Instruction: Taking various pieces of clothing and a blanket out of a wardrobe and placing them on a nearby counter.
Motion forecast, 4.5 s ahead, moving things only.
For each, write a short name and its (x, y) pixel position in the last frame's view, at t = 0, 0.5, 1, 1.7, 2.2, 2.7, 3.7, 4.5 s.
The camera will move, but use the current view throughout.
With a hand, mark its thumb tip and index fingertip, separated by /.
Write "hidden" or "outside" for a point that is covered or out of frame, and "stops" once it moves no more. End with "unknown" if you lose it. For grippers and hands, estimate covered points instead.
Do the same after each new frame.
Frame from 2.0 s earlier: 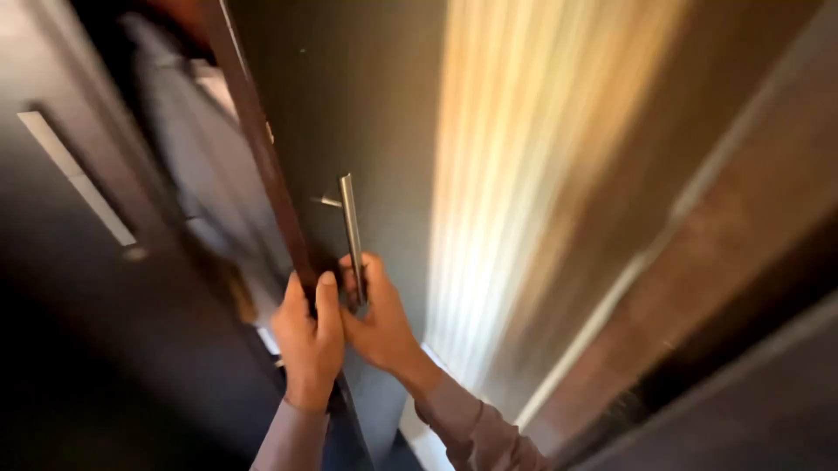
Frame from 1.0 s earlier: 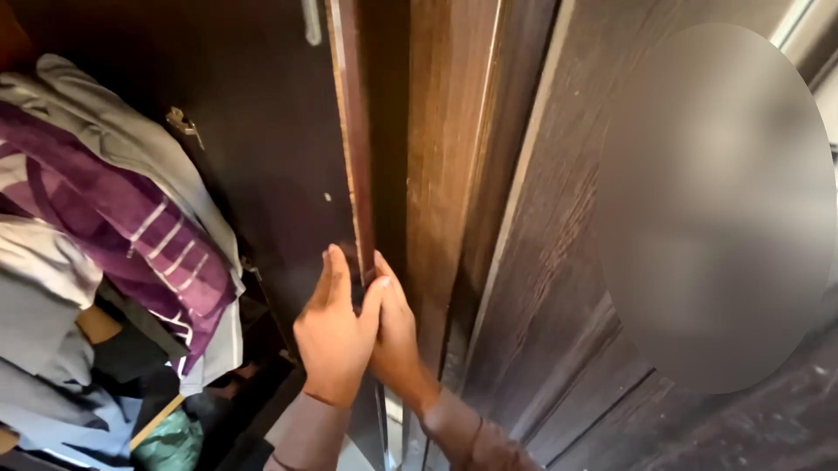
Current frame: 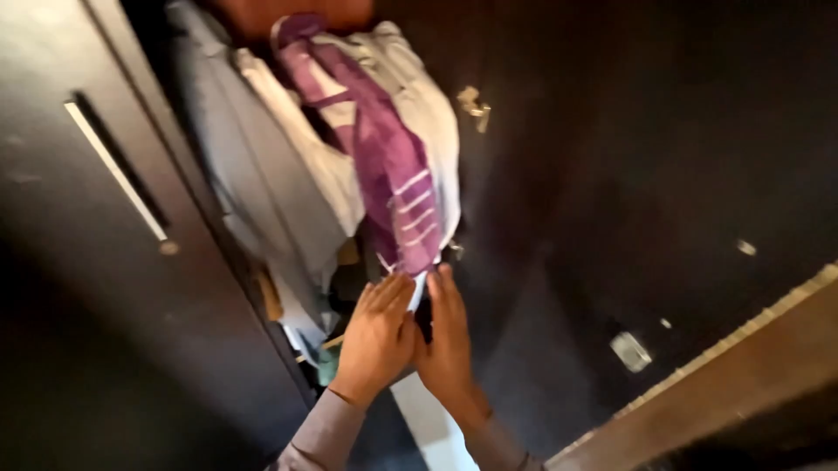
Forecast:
blue-grey garment: (262, 183) (262, 183) (262, 183) (276, 180) (301, 241) (294, 235) (327, 278) (381, 370)
off-white garment: (308, 144) (308, 144) (308, 144) (308, 144) (308, 144) (258, 143) hidden hidden
brown garment: (268, 294) (268, 294) (268, 294) (268, 294) (268, 294) (268, 294) (290, 196) (343, 273)
left hand: (406, 314)/(412, 283) (321, 274)/(305, 236) (276, 233)/(253, 196) (284, 207)/(249, 173) (286, 225)/(252, 177) (249, 225)/(228, 160) (307, 253)/(275, 206) (375, 339)/(333, 287)
right hand: (414, 317)/(434, 274) (333, 266)/(333, 215) (274, 199)/(276, 155) (293, 200)/(284, 192) (297, 215)/(284, 197) (295, 184)/(285, 169) (315, 236)/(293, 209) (376, 319)/(357, 280)

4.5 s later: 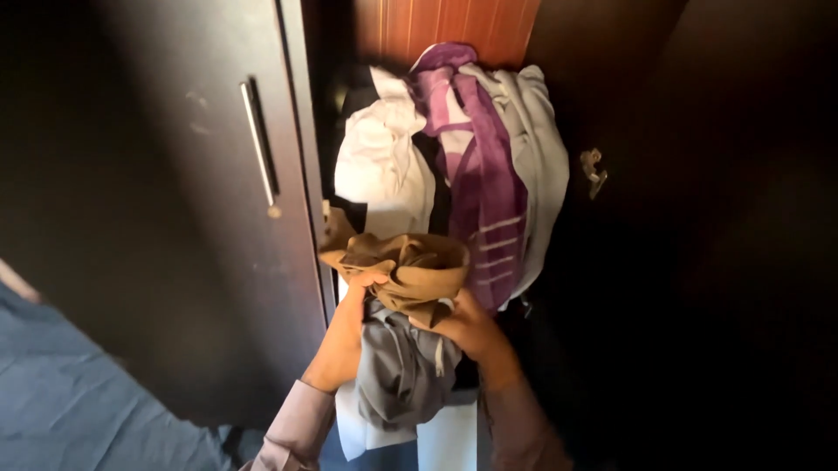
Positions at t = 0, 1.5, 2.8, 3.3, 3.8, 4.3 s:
blue-grey garment: (399, 366) hidden hidden hidden hidden outside
brown garment: (403, 268) outside hidden outside outside outside

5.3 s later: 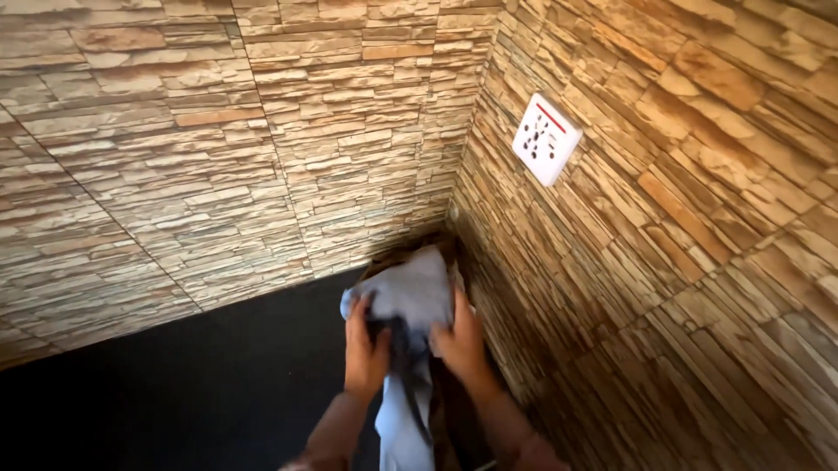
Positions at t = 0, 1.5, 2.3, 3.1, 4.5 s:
left hand: (384, 331)/(366, 297) (400, 308)/(397, 286) (478, 369)/(490, 333) outside unknown
right hand: (436, 322)/(451, 279) (418, 351)/(426, 332) (516, 449)/(522, 417) outside unknown

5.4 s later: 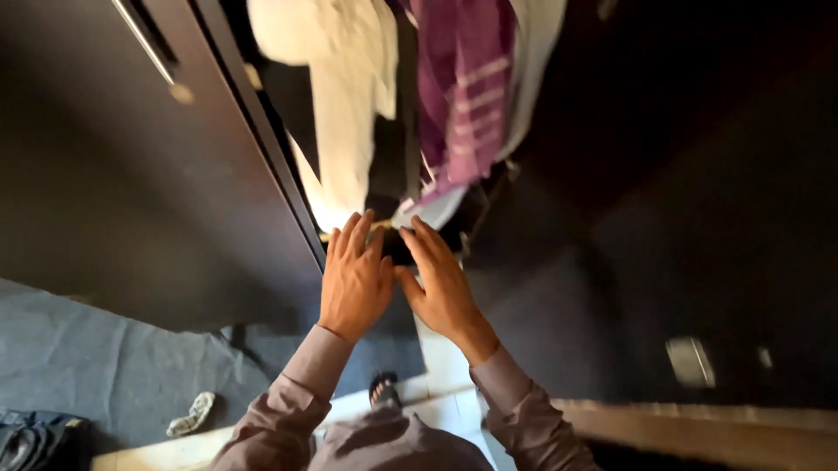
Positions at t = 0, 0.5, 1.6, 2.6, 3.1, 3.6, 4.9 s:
white shirt: (334, 92) (334, 92) (364, 23) (393, 69) (365, 118) (375, 102) (380, 126)
left hand: (387, 263)/(379, 226) (378, 136)/(364, 98) (388, 56)/(391, 31) (374, 65)/(331, 2) (340, 88)/(321, 54) (345, 71)/(328, 21) (384, 89)/(363, 37)
right hand: (399, 271)/(405, 226) (393, 144)/(383, 112) (392, 85)/(419, 5) (404, 86)/(399, 58) (392, 86)/(374, 51) outside (426, 49)/(415, 14)

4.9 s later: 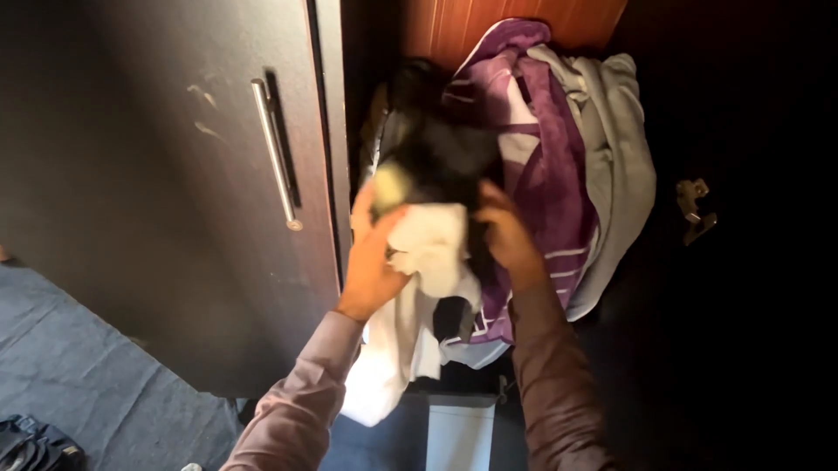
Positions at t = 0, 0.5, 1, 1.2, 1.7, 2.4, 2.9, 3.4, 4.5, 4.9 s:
white shirt: (412, 288) (401, 331) (370, 276) (352, 282) (357, 329) outside outside outside hidden hidden
black garment with yellow band: (443, 170) (460, 259) (471, 246) (478, 247) (456, 299) (393, 430) outside outside hidden hidden
left hand: (426, 255)/(418, 215) (406, 280)/(379, 227) (315, 232)/(300, 195) (295, 239)/(285, 208) (339, 265)/(333, 236) (362, 429)/(339, 355) outside outside unknown
right hand: (482, 214)/(479, 183) (461, 256)/(448, 225) (526, 228)/(509, 219) (536, 217)/(512, 207) (506, 247)/(494, 227) (379, 437)/(390, 353) outside unknown

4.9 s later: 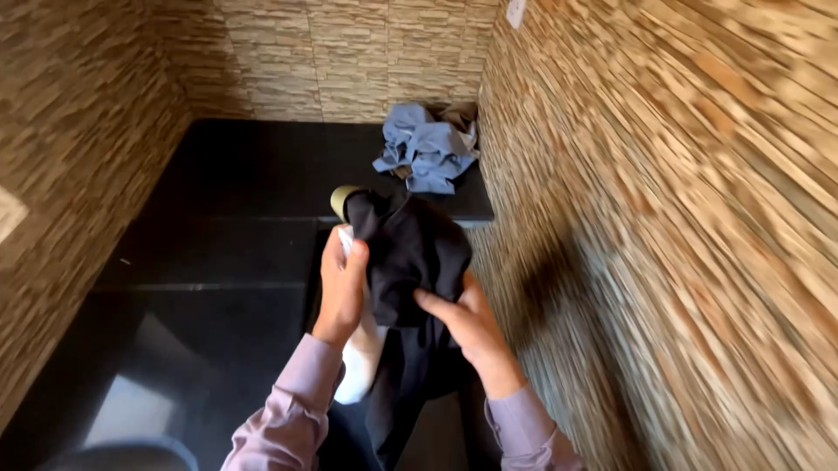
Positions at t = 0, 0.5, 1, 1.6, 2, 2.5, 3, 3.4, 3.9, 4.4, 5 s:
white shirt: (357, 353) (380, 102) (393, 178) (387, 150) (392, 212) (405, 180) (404, 193) (403, 195) (403, 195) (403, 195) hidden
black garment with yellow band: (409, 268) (440, 102) (441, 130) (438, 113) (447, 143) (456, 140) (456, 134) (466, 192) (466, 192) (466, 192) hidden
left hand: (361, 243)/(372, 225) (375, 71)/(369, 65) (405, 169)/(389, 141) (438, 145)/(439, 103) (399, 212)/(420, 189) (419, 146)/(417, 125) (422, 143)/(430, 126) (436, 151)/(442, 129) (463, 179)/(474, 153) (508, 333)/(543, 326) outside
right hand: (417, 293)/(424, 255) (454, 119)/(464, 103) (444, 150)/(466, 134) (466, 118)/(476, 103) (449, 171)/(460, 155) (473, 180)/(480, 174) (447, 191)/(460, 174) (443, 152)/(451, 127) (466, 188)/(480, 163) (504, 340)/(541, 328) outside

